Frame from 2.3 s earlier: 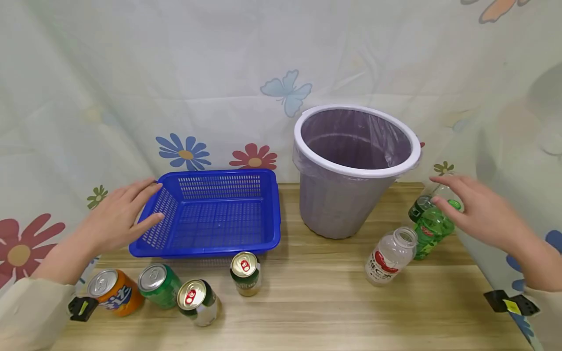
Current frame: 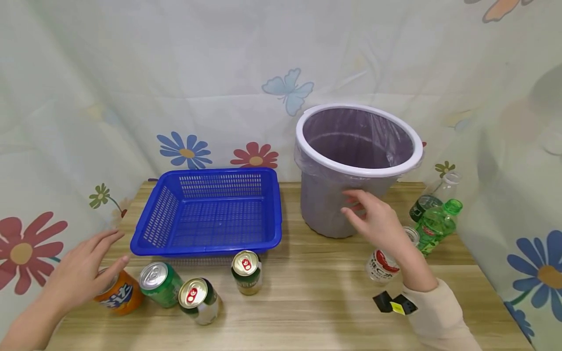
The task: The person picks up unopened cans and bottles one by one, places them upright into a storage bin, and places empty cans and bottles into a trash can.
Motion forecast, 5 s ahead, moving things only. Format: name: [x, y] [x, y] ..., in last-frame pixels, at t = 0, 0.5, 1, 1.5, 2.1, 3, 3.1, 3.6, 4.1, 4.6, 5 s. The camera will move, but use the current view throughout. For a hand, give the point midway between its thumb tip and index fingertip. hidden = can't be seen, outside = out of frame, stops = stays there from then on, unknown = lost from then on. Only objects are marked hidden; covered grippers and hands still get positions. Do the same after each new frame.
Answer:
left hand: [137, 244] [132, 252] [134, 262] [139, 266] [141, 270] [138, 280] stops
right hand: [346, 201] [328, 204] [315, 207] [304, 205] [291, 206] [283, 204] [282, 204] [282, 206] [280, 209] stops

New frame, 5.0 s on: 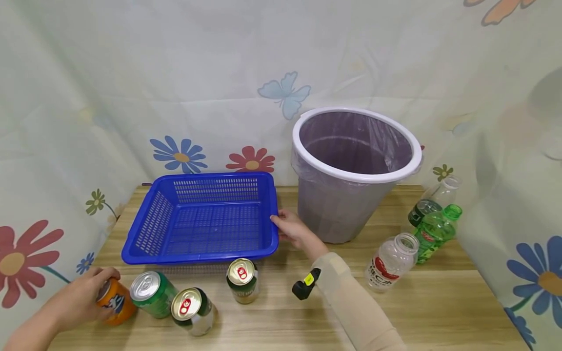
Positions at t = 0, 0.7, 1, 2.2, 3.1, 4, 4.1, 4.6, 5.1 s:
orange Fanta can: [115, 301] [114, 299] [107, 294] [86, 248] [115, 230] [151, 224] [153, 224] [162, 228] [164, 227]
left hand: [128, 293] [126, 291] [119, 287] [98, 243] [127, 226] [166, 221] [168, 223] [175, 225] [177, 225]

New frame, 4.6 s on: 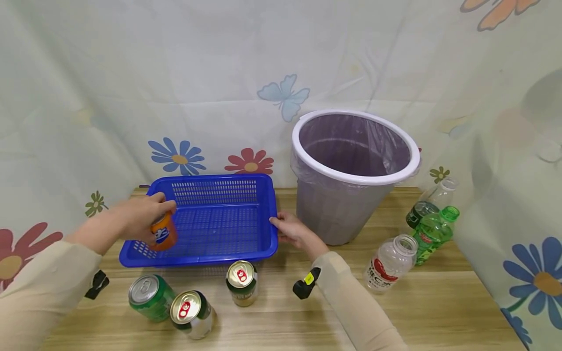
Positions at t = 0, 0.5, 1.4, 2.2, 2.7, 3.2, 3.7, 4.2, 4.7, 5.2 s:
orange Fanta can: [161, 230] [163, 229] [166, 227] [165, 222] [172, 220] [174, 220] [174, 219] [175, 215] [176, 211] [179, 208]
left hand: [174, 227] [176, 227] [177, 222] [177, 216] [181, 215] [184, 214] [186, 211] [186, 206] [186, 199] [188, 196]

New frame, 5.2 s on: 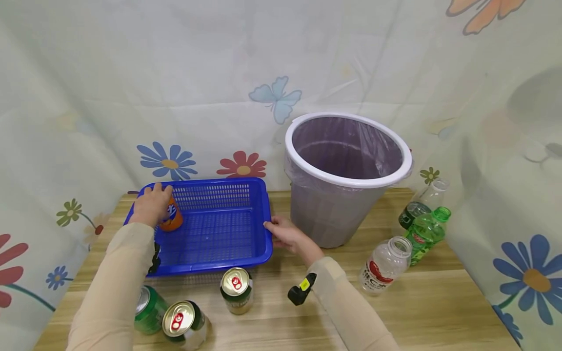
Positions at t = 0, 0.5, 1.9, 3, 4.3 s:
left hand: [179, 201] [179, 198] [180, 196] [183, 185] [190, 215]

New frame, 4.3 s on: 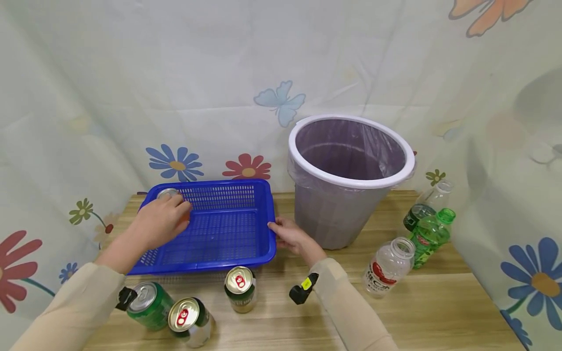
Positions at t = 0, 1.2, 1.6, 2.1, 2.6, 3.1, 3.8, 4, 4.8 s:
left hand: [197, 215] [173, 243] [169, 256] [163, 277] [165, 291] [169, 297] [173, 296] stops

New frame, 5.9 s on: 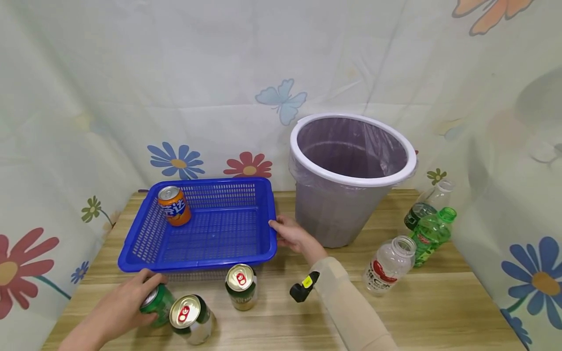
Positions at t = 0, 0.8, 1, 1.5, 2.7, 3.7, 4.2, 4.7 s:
green soda can with silver top: [157, 303] [158, 303] [156, 303] [154, 303] [140, 300] [127, 291] [124, 280] [128, 266]
left hand: [173, 296] [174, 296] [172, 296] [169, 298] [158, 297] [143, 289] [141, 278] [144, 263]

